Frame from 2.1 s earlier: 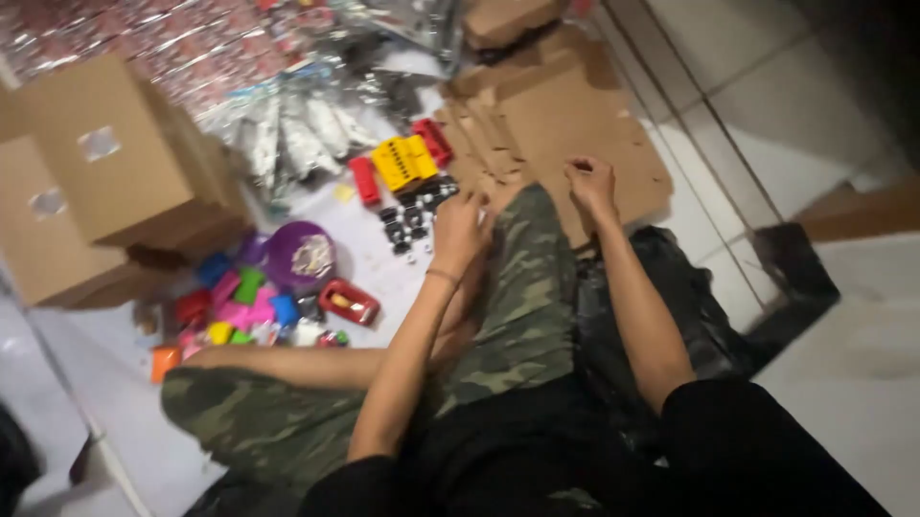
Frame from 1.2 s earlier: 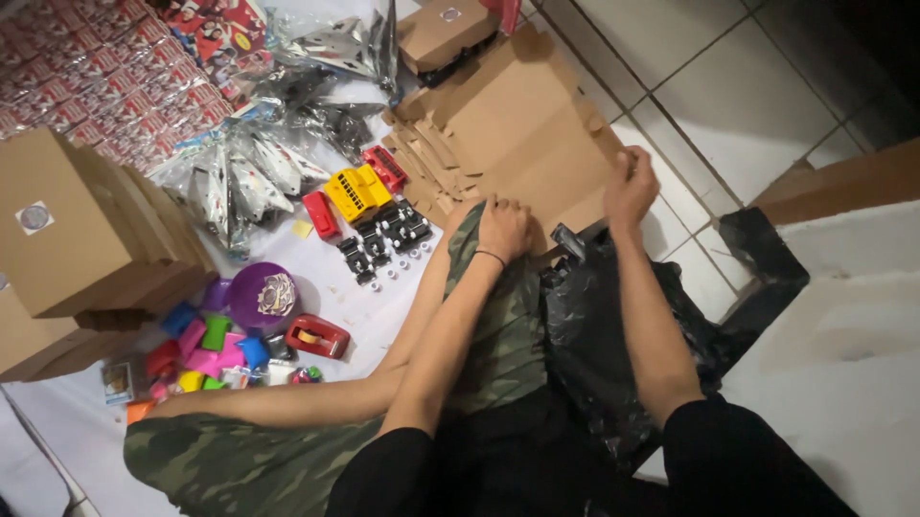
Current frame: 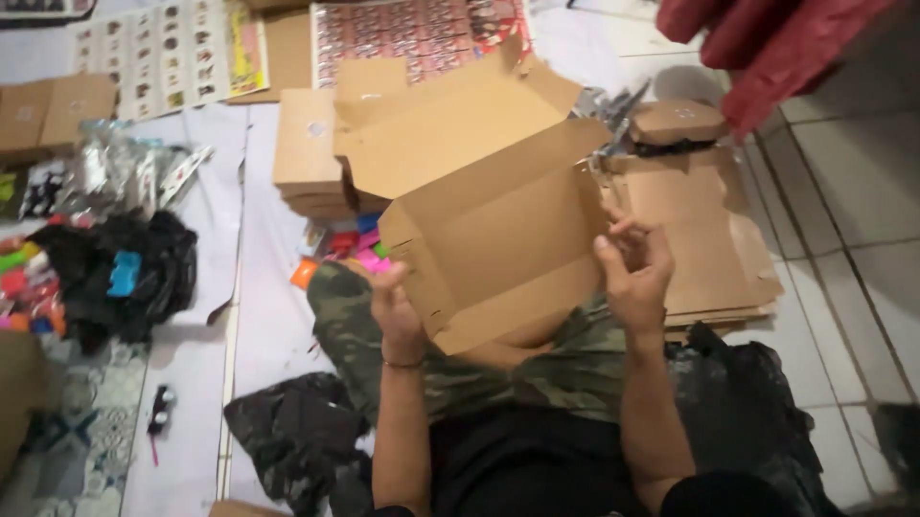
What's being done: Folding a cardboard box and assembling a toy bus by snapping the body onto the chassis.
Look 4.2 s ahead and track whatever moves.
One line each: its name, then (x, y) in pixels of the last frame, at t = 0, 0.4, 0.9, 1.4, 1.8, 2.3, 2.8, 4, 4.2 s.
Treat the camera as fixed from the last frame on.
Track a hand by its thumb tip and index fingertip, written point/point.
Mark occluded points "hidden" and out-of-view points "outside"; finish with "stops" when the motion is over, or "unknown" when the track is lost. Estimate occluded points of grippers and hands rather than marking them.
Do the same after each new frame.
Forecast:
brown cardboard box blank: (482, 187) (440, 212) (459, 227) (453, 243) (446, 227) (456, 223) (439, 237) (357, 314) (348, 314)
left hand: (397, 268)/(403, 244) (401, 287)/(404, 256) (409, 282)/(418, 262) (436, 322)/(413, 266) (395, 341)/(394, 272) (410, 363)/(408, 288) (385, 363)/(393, 304) (450, 310)/(460, 283) (449, 305)/(457, 297)
right hand: (599, 237)/(612, 233) (549, 272)/(541, 272) (547, 286)/(548, 268) (568, 275)/(559, 258) (580, 344)/(567, 272) (578, 296)/(560, 263) (574, 271)/(581, 236) (473, 320)/(483, 314) (470, 331)/(483, 323)

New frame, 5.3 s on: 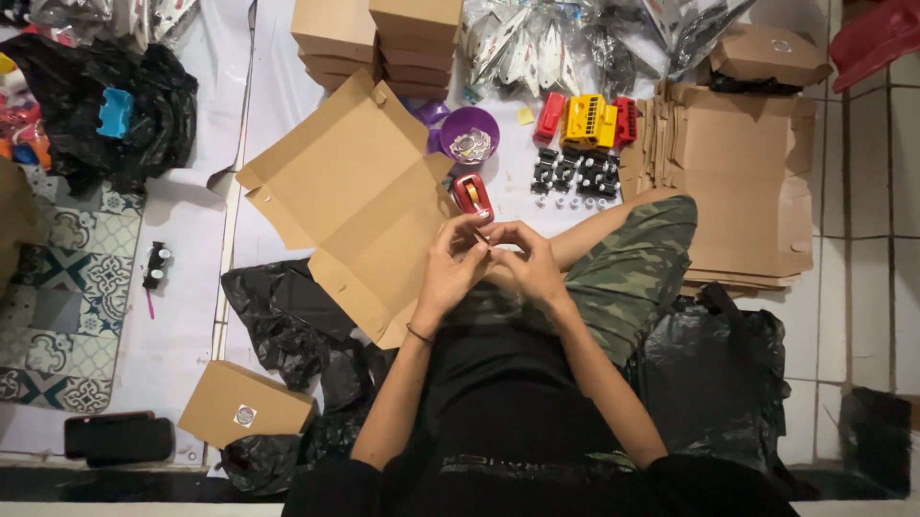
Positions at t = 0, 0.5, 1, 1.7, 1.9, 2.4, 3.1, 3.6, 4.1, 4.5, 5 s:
brown cardboard box blank: (367, 208) (372, 208) (368, 197) (365, 198) (370, 199) (371, 198) (367, 198) (362, 202) (365, 200) (371, 195) (360, 226)
left hand: (489, 248)/(484, 217) (486, 245)/(453, 213) (485, 249)/(466, 221) (497, 259)/(469, 225) (499, 261)/(472, 225) (475, 241)/(468, 227) (471, 236)/(466, 225) (476, 235)/(466, 220) (473, 238)/(463, 223) (477, 235)/(466, 222) (465, 234)/(465, 235)
right hand: (487, 250)/(489, 238) (497, 231)/(490, 226) (493, 230)/(486, 227) (472, 230)/(477, 229) (470, 234)/(476, 231) (476, 233)/(479, 230) (482, 234)/(481, 233) (475, 238)/(477, 233) (468, 253)/(473, 236) (476, 243)/(480, 234) (472, 251)/(477, 246)

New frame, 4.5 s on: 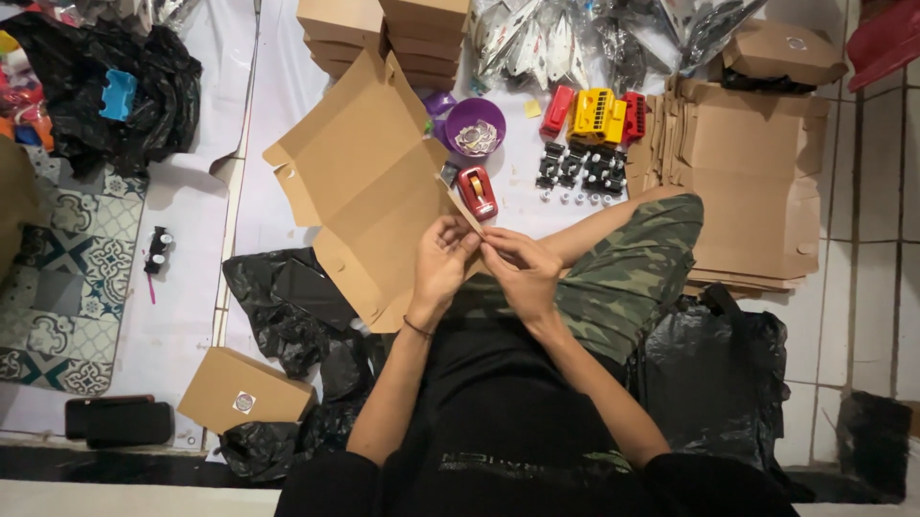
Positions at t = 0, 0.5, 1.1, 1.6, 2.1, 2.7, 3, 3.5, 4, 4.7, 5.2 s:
brown cardboard box blank: (374, 194) (362, 225) (383, 227) (384, 228) (380, 235) (397, 237) (394, 239) (391, 238) (384, 228) (385, 227) (382, 235)
left hand: (480, 236)/(470, 223) (468, 236)/(467, 236) (483, 243)/(476, 252) (440, 214)/(441, 234) (446, 195)/(445, 219) (467, 223)/(474, 225) (478, 229)/(473, 225) (487, 233)/(475, 229) (464, 217)/(466, 218) (452, 214)/(456, 213) (455, 227)/(455, 222)
right hand: (480, 245)/(484, 237) (475, 254)/(480, 249) (463, 209)/(469, 189) (456, 226)/(464, 221) (454, 237)/(462, 235) (462, 217)/(469, 219) (462, 212)/(470, 216) (466, 219)/(473, 220) (470, 220)/(473, 215) (453, 237)/(458, 208) (454, 243)/(447, 215)

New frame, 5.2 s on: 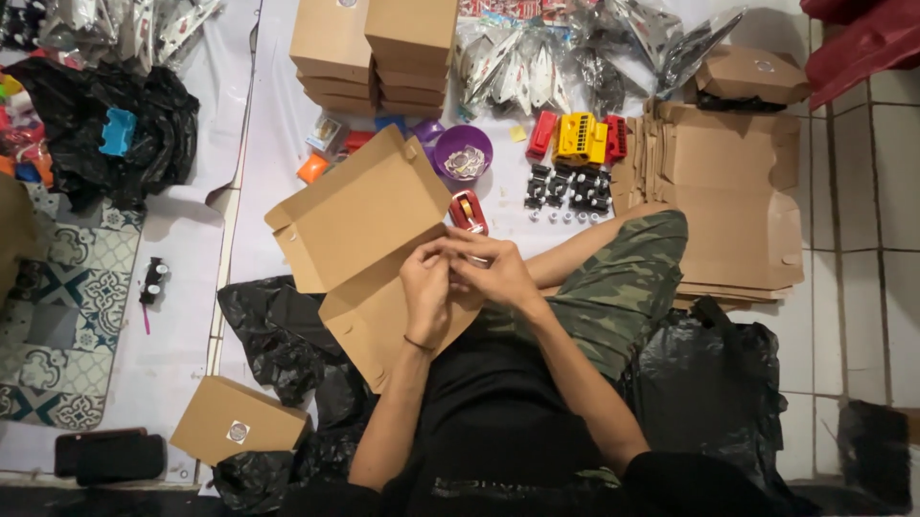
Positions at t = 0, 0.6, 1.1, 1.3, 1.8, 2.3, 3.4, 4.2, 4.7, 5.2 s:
brown cardboard box blank: (377, 258) (419, 234) (452, 265) (476, 268) (475, 269) (492, 259) (491, 252) (495, 252) (492, 259) (503, 244)
left hand: (449, 249)/(448, 244) (447, 403)/(466, 325) (474, 243)/(464, 230) (474, 235)/(473, 221) (469, 225)/(464, 208) (504, 243)/(491, 225) (507, 247)/(501, 235) (492, 242)/(494, 232) (504, 246)/(493, 226) (538, 246)/(529, 228)
right hand: (448, 265)/(440, 238) (500, 200)/(498, 182) (520, 218)/(521, 197) (465, 273)/(507, 207) (487, 276)/(510, 254) (524, 241)/(529, 238) (519, 241)/(519, 236) (508, 246)/(509, 233) (509, 257)/(510, 245) (543, 248)/(543, 237)

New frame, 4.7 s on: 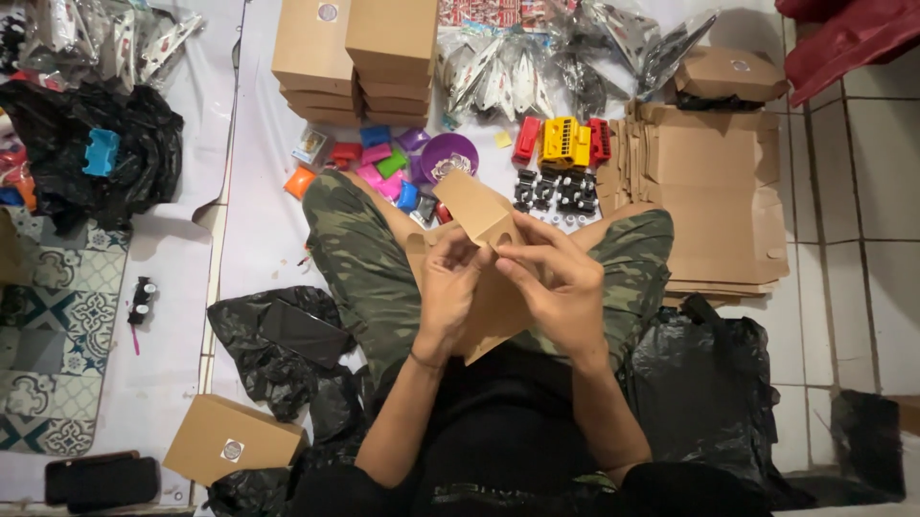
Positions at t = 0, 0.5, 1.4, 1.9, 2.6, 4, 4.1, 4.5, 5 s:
brown cardboard box blank: (482, 261) (492, 247) (490, 255) (496, 252) (494, 253) (489, 235) (479, 232) (485, 233) (476, 244)
left hand: (494, 248)/(482, 229) (526, 247)/(518, 229) (539, 259)/(534, 238) (517, 239)/(509, 224) (464, 192)/(462, 180) (552, 248)/(517, 219) (558, 253)/(520, 218) (557, 281)/(538, 227) (528, 237)/(512, 226)
right hand: (498, 259)/(499, 248) (531, 250)/(531, 239) (541, 272)/(548, 262) (554, 251)/(531, 236) (519, 300)/(567, 272) (529, 268)/(556, 272) (532, 262)/(565, 269) (530, 246)/(561, 235) (538, 233)/(543, 220)

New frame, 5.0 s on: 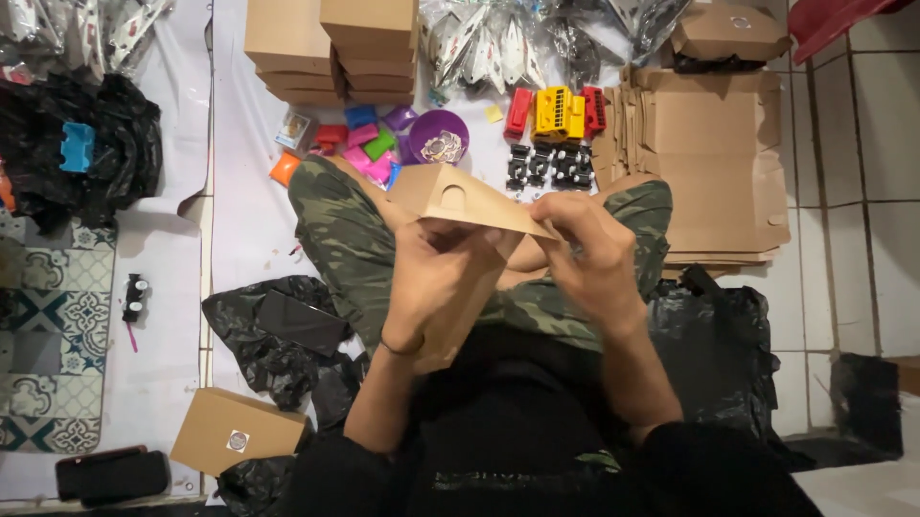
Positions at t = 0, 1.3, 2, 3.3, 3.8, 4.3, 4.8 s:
brown cardboard box blank: (463, 237) (443, 224) (441, 225) (420, 228) (400, 291) (375, 368) (375, 338)
left hand: (515, 228)/(498, 217) (475, 219)/(464, 191) (471, 218)/(463, 192) (477, 222)/(465, 194) (464, 249)/(453, 243) (452, 260)/(447, 257) (449, 269)/(446, 269)
right hand: (526, 224)/(530, 209) (485, 201)/(486, 198) (476, 202)/(477, 201) (476, 210)/(471, 210) (474, 282)/(484, 262) (482, 355)/(535, 339) (475, 345)/(499, 330)

